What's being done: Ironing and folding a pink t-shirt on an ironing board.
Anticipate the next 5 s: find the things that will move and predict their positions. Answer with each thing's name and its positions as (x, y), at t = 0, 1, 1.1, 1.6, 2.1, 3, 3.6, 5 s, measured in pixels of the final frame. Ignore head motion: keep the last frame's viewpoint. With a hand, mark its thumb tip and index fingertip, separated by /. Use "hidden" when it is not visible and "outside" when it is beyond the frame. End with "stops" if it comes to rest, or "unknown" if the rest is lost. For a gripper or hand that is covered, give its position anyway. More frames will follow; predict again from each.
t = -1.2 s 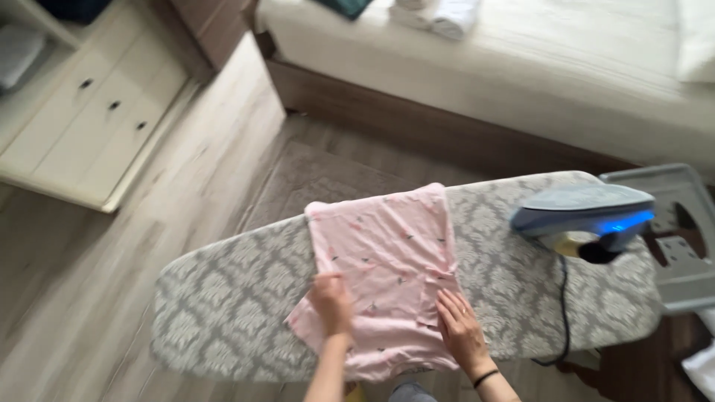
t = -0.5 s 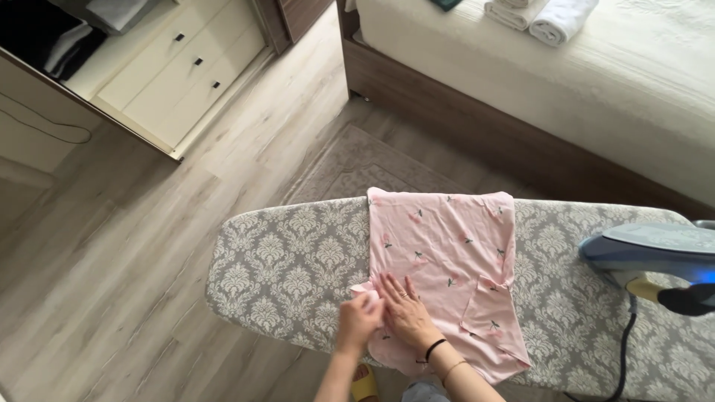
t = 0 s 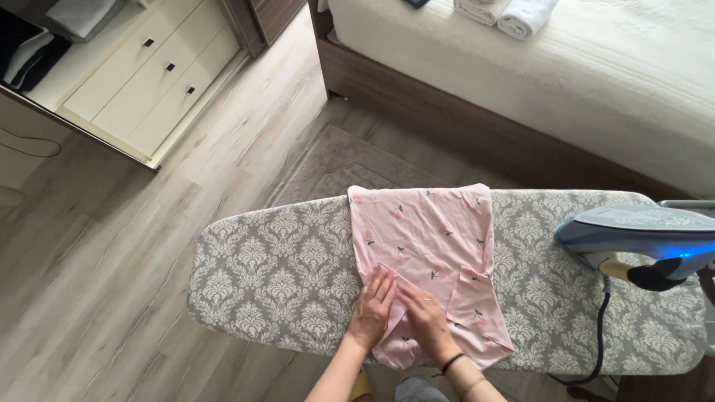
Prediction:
pink t-shirt: (426, 274) (422, 271) (422, 271) (426, 296) (426, 254) (425, 258) (424, 254) (425, 249)
left hand: (386, 301)/(394, 282) (373, 332)/(396, 310) (378, 327)/(399, 310) (384, 369)/(397, 352) (373, 232)/(385, 237) (380, 253)/(375, 260) (370, 260)/(364, 272) (370, 284)/(365, 256)
right hand: (413, 304)/(405, 293) (486, 309)/(463, 292) (484, 308)/(458, 296) (490, 355)/(468, 346) (482, 251)/(472, 239) (477, 259)/(478, 266) (483, 264)/(498, 262) (480, 290)/(491, 263)

